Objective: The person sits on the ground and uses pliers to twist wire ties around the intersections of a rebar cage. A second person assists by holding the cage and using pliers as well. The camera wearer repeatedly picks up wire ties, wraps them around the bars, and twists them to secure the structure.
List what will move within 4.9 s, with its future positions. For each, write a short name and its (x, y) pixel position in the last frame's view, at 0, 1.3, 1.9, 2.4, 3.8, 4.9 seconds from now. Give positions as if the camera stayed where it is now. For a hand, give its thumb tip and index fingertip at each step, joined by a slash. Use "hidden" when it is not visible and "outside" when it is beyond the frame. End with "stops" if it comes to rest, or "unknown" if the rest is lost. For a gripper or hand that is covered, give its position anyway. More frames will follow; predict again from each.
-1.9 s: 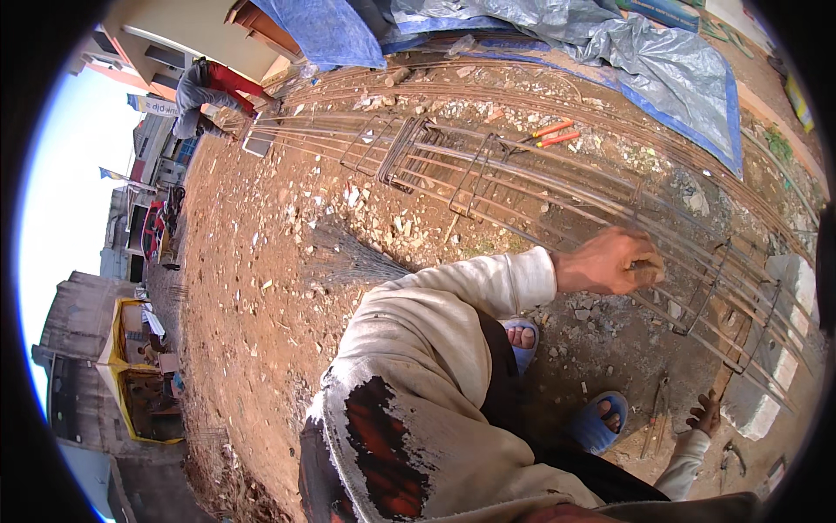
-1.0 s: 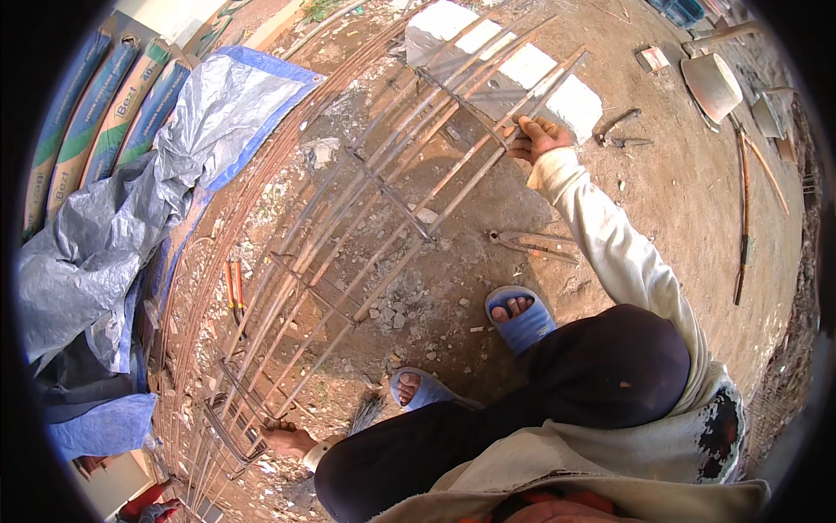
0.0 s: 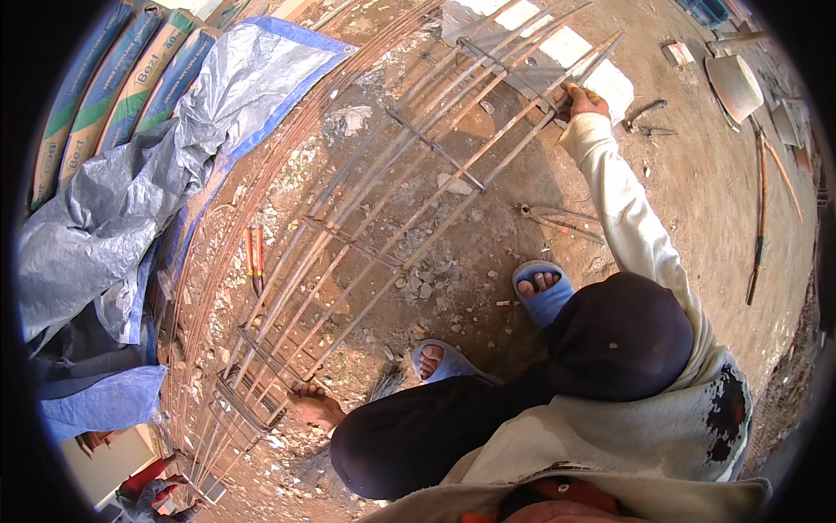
long rebar cage: (366, 222) (388, 207) (330, 277) (330, 277) (345, 252) (350, 235)
long-handled steel pincer pliers: (559, 221) (559, 221) (559, 221) (555, 213) (447, 274) (448, 292)
left hand: (283, 391)/(295, 386) (270, 410)/(267, 401) (319, 370)/(303, 376) (415, 262)/(366, 240) (312, 205)/(310, 199) (322, 196)/(319, 186)
right hand: (568, 83)/(561, 84) (556, 92)/(545, 97) (569, 235)/(569, 202) (579, 232)/(576, 203) (474, 308)/(471, 286) (479, 322)/(470, 309)

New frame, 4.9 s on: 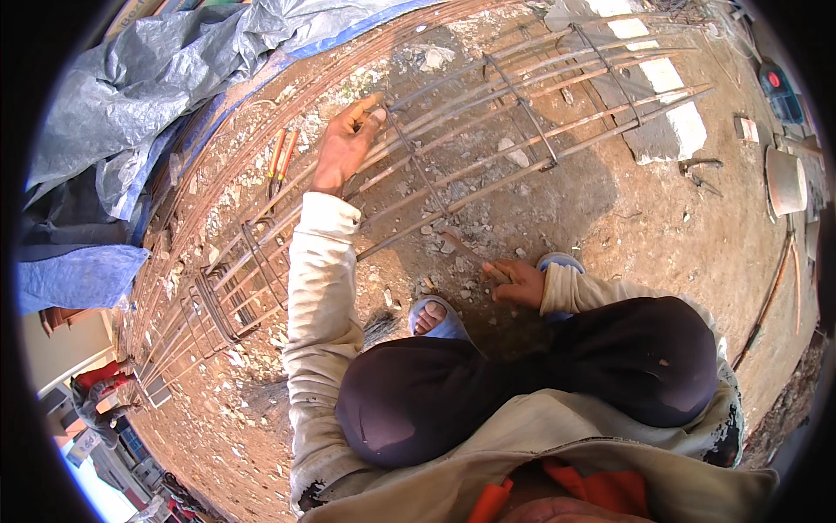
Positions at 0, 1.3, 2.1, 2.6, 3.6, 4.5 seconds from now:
long rebar cage: (398, 163) (392, 170) (407, 170) (407, 170) (393, 182) (407, 167)
long-handled steel pincer pliers: (473, 256) (414, 215) (511, 278) (611, 207) (598, 178) (565, 224)
left hand: (381, 116)/(378, 107) (374, 121)/(376, 115) (382, 185)/(371, 174) (537, 228)/(532, 210) (543, 171)/(564, 169) (533, 167)/(554, 167)
right hand: (493, 296)/(486, 281) (424, 249)/(423, 239) (533, 300)/(529, 287) (649, 256)/(635, 219) (656, 214)/(652, 142) (558, 271)/(575, 265)

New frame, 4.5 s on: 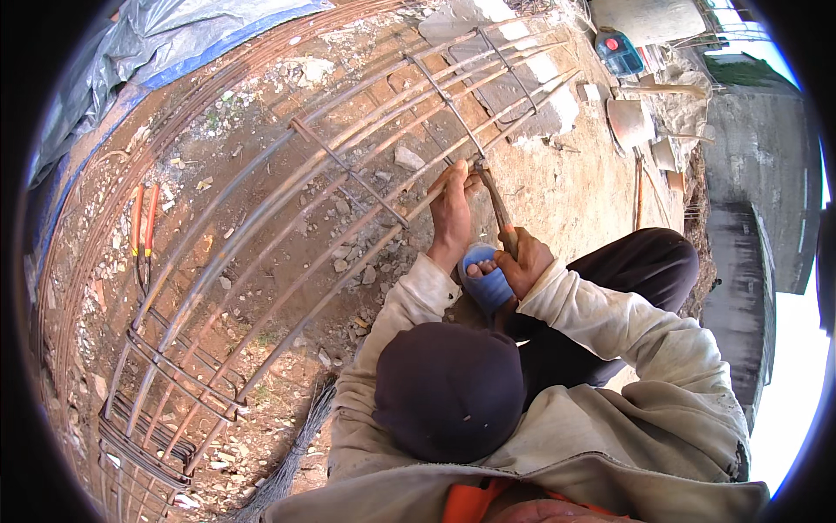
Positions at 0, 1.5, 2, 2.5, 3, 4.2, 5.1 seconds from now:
long rebar cage: (327, 190) (322, 201) (330, 196) (330, 196) (330, 196) (321, 200) (310, 152)
long-handled steel pincer pliers: (499, 209) (478, 224) (518, 224) (512, 234) (523, 205) (533, 205) (485, 210)
left hand: (452, 165)/(464, 162) (453, 170)/(464, 154) (479, 179)/(501, 192) (515, 190)/(520, 209) (516, 179)/(531, 188) (461, 179)/(467, 175) (452, 164)/(432, 180)
right hand: (499, 254)/(507, 244) (458, 263)/(459, 272) (525, 250)/(496, 252) (522, 272)/(506, 278) (564, 241)/(561, 194) (582, 266)/(538, 227) (521, 256)/(492, 238)

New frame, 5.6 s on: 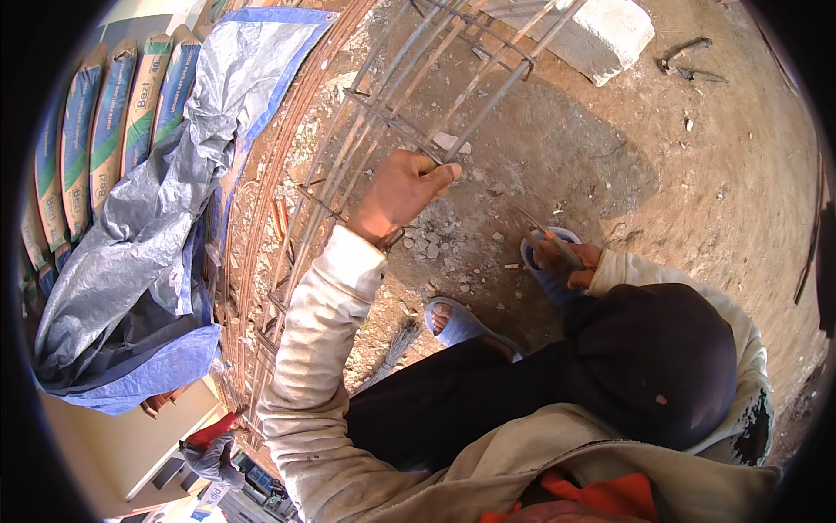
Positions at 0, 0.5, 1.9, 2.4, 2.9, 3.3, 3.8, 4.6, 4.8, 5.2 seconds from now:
long rebar cage: (366, 144) (360, 167) (367, 190) (367, 190) (381, 192) (369, 194) (358, 199) stops
long-handled steel pincer pliers: (549, 239) (572, 198) (543, 192) (495, 239) (437, 283) (438, 278) (397, 276) (397, 251) (397, 252) (405, 252)
left hand: (457, 171)/(435, 188) (452, 183)/(423, 182) (372, 223)/(369, 211) (357, 251)/(343, 237) (318, 167)/(314, 154) (311, 172)/(312, 154) (308, 178)/(311, 168) (317, 172)/(317, 166) stops
right hand: (571, 279)/(542, 243) (559, 227)/(549, 198) (560, 209)/(554, 189) (526, 278)/(530, 267) (434, 286)/(439, 276) (437, 287)/(438, 279) (407, 313)/(403, 296) (406, 273)/(396, 242) (410, 278)/(399, 251) (413, 282)/(405, 250)

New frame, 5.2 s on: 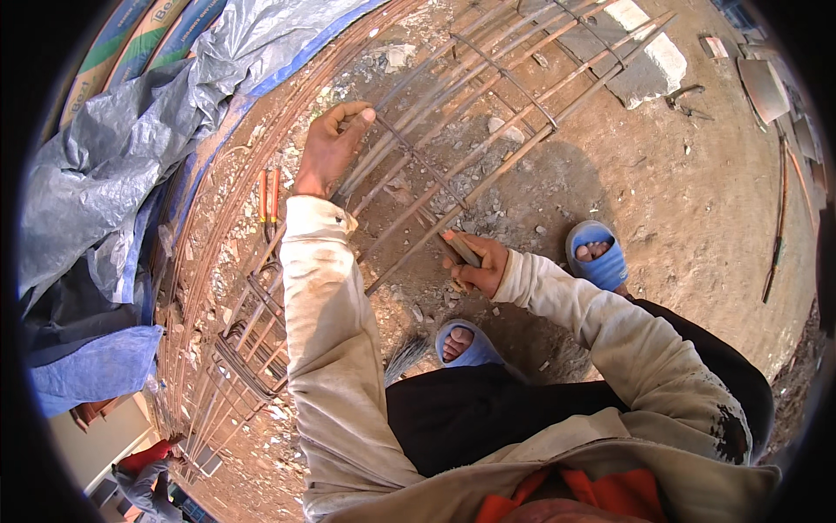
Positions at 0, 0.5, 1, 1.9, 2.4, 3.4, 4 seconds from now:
long rebar cage: (398, 173) (404, 170) (357, 191) (349, 238) (350, 236) (350, 239) (344, 242)
long-handled steel pincer pliers: (447, 235) (523, 237) (521, 229) (423, 79) (395, 84) (411, 67) (435, 91)
left hand: (374, 112)/(370, 112) (373, 112)/(363, 109) (439, 203)/(431, 193) (418, 172)/(402, 144) (430, 161)/(399, 135) (449, 160)/(409, 134) (466, 182)/(400, 137)
right hand: (455, 270)/(443, 235) (572, 251)/(557, 223) (563, 271)/(565, 259) (470, 90)/(395, 64) (396, 48)/(360, 36) (383, 9)/(355, 35) (478, 55)/(414, 49)

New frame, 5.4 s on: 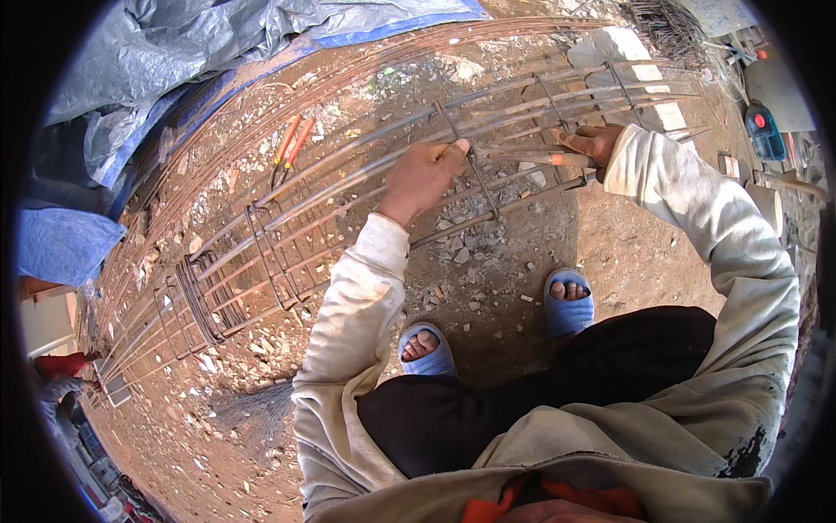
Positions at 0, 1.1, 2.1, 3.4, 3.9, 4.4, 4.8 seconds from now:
long rebar cage: (372, 190) (385, 198) (408, 182) (400, 186) (401, 200) stops
long-handled steel pincer pliers: (533, 154) (558, 270) (524, 281) (555, 263) (552, 178) (563, 217) (561, 254)
left hand: (466, 146)/(454, 173) (485, 203)/(471, 204) (504, 200)/(481, 223) (493, 203)/(485, 203) (500, 222)/(491, 206) stops
right hand: (600, 174)/(555, 142) (594, 314)/(567, 289) (511, 325)/(517, 325) (583, 308)/(583, 292) (594, 141)/(565, 120) (630, 228)/(617, 195) (625, 314)/(585, 308)

